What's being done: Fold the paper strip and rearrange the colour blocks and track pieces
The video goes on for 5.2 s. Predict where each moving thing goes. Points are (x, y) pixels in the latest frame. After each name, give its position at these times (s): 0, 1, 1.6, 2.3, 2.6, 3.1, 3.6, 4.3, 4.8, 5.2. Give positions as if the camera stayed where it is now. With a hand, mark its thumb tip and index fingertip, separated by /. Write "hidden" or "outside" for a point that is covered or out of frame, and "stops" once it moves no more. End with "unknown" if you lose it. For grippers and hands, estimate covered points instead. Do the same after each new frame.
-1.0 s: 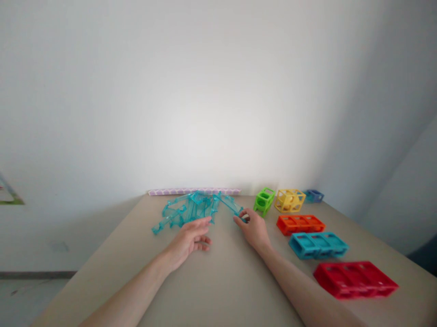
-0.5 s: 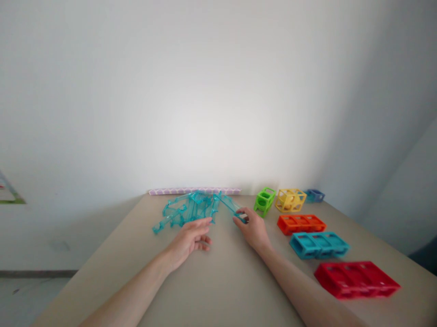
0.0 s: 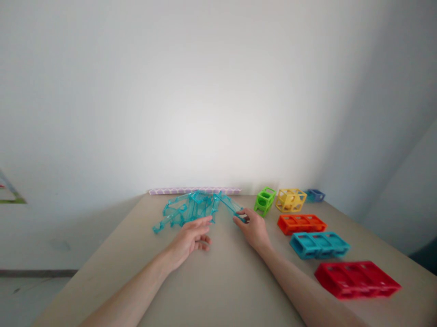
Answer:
clear teal straight track piece: (232, 206) (234, 205) (235, 197) (212, 231) (196, 234) (199, 241) (203, 245) (209, 252) (209, 254) (209, 256)
clear teal straight track piece: (234, 208) (235, 206) (237, 199) (222, 229) (236, 221) (217, 235) (225, 227) (217, 246) (220, 248) (220, 251)
left hand: (209, 227)/(213, 217) (210, 228)/(213, 219) (211, 225)/(211, 220) (218, 235)/(213, 229) (209, 223)/(204, 226) (203, 217)/(209, 231) (205, 217)/(199, 223) (208, 221)/(202, 217) (209, 222)/(204, 218) (210, 225)/(205, 220)
right hand: (236, 216)/(237, 215) (239, 214)/(240, 214) (243, 208)/(245, 213) (215, 243)/(215, 247) (223, 229)/(221, 232) (219, 240)/(213, 243) (218, 236)/(223, 243) (213, 250)/(222, 252) stops

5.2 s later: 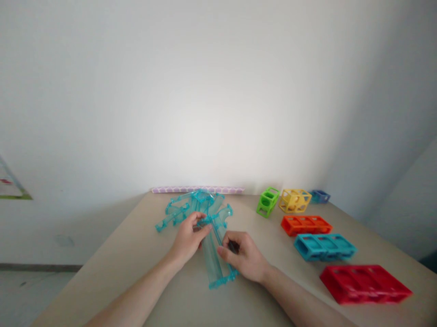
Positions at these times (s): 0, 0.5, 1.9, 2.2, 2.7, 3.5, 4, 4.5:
clear teal straight track piece: (212, 256) (211, 257) (215, 246) (218, 233) (220, 228) (225, 219) (220, 231) (220, 239)
clear teal straight track piece: (223, 251) (221, 251) (224, 245) (225, 233) (227, 229) (232, 221) (229, 232) (229, 239)
left hand: (213, 224)/(208, 219) (212, 226)/(209, 219) (213, 221)/(212, 222) (213, 225)/(217, 214) (213, 229)/(210, 231) (216, 230)/(215, 230) (228, 259)/(227, 238) (224, 260)/(226, 238)
right hand: (218, 248)/(227, 255) (216, 248)/(225, 256) (225, 232)/(221, 231) (233, 228)/(227, 224) (232, 234)/(229, 230) (234, 222)/(228, 229) (224, 232)/(236, 240) (218, 245)/(221, 238)

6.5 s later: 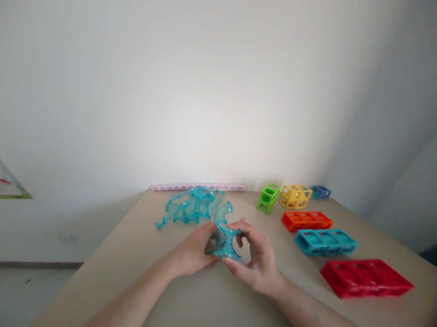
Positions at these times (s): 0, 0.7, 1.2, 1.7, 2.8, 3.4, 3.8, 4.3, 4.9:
clear teal straight track piece: (221, 243) (229, 219) (229, 223) (230, 230) (231, 231) (232, 234) (234, 242) (235, 243) (237, 253)
clear teal straight track piece: (231, 243) (236, 222) (233, 230) (233, 238) (235, 239) (235, 243) (235, 253) (236, 253) (234, 260)
green magnetic tile block: (268, 198) (268, 198) (268, 198) (268, 197) (267, 196) (267, 195) (267, 195) (267, 198) (221, 217)
left hand: (221, 256)/(225, 241) (220, 247)/(220, 223) (218, 241)/(222, 221) (220, 247)/(225, 226) (220, 250)/(227, 228) (216, 250)/(227, 228) (217, 250)/(224, 234) (218, 241)/(222, 230) (217, 229)/(211, 211)
right hand: (225, 257)/(229, 227) (230, 224)/(226, 219) (249, 219)/(261, 200) (259, 215)/(259, 201) (259, 210)/(260, 201) (265, 207)/(267, 192) (263, 205)/(258, 188) (264, 202)/(260, 191) (239, 215)/(238, 217)

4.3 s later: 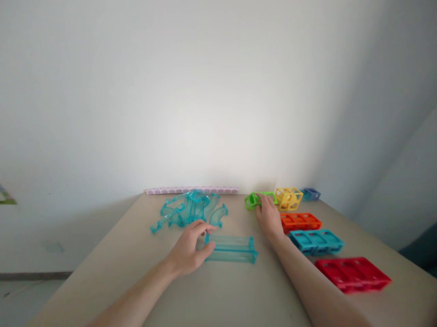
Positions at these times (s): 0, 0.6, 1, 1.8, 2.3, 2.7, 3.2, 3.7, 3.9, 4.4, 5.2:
clear teal straight track piece: (230, 244) (232, 253) (232, 253) (232, 253) (232, 253) (232, 253) (232, 253) (232, 253) (232, 253) (233, 248) (213, 223)
clear teal straight track piece: (231, 254) (229, 261) (229, 261) (229, 261) (229, 261) (229, 261) (229, 261) (229, 261) (229, 261) (231, 259) (214, 232)
green magnetic tile block: (260, 201) (217, 219) (215, 229) (212, 228) (213, 228) (213, 228) (217, 220) (256, 199) stops
left hand: (214, 244)/(218, 233) (213, 231)/(207, 214) (214, 234)/(206, 210) (208, 227)/(208, 208) (211, 232)/(204, 203) (212, 233)/(205, 206) (211, 233)/(202, 203) (206, 225)/(203, 207) (206, 227)/(206, 211) (213, 249)/(219, 235) (212, 235)/(212, 222)
right hand: (258, 205)/(254, 194) (234, 217)/(233, 220) (227, 225)/(231, 228) (239, 228)/(227, 226) (229, 224)/(231, 204) (224, 230)/(227, 208) (225, 229)/(227, 207) (261, 205)/(267, 193) (260, 209)/(262, 195) (251, 209)/(251, 190) (221, 237)/(211, 220)

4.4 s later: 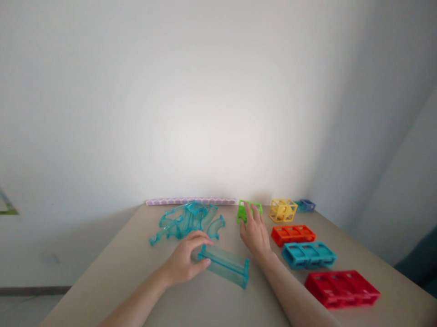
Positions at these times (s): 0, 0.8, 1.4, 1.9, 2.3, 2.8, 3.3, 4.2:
clear teal straight track piece: (225, 261) (206, 237) (235, 239) (240, 237) stops
clear teal straight track piece: (223, 271) (206, 245) (234, 249) (240, 246) stops
clear teal curved track piece: (215, 226) (215, 226) (215, 226) (215, 226) (212, 226) (195, 238) (157, 213) (170, 215)
clear teal curved track piece: (163, 233) (163, 233) (163, 233) (163, 233) (163, 233) (163, 233) (169, 228) (175, 225)
left hand: (209, 262)/(215, 247) (208, 248)/(209, 234) (208, 251)/(212, 245) (168, 225)/(171, 217) (172, 226)/(174, 217) (196, 225)/(202, 228) (168, 215)/(168, 218) (178, 219)/(175, 220)
right hand: (247, 221)/(246, 202) (217, 250)/(207, 232) (249, 245)/(236, 237) (232, 239)/(221, 227) (214, 234)/(211, 237) (201, 246)/(198, 248) (205, 249)/(195, 247) (202, 244)/(196, 239)

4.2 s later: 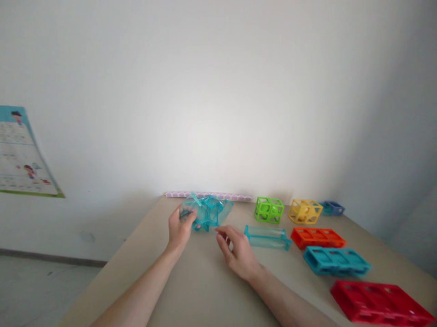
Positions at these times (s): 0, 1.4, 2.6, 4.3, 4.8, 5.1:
clear teal curved track piece: (190, 207) (229, 222) (222, 238) (213, 245) stops
clear teal curved track piece: (194, 217) (204, 235) (214, 242) (208, 250) stops
left hand: (197, 212)/(194, 213) (209, 214)/(209, 221) (217, 219)/(222, 216) (216, 221)/(216, 225) stops
right hand: (220, 237)/(214, 232) (233, 226)/(235, 221) (222, 232)/(223, 232) unknown

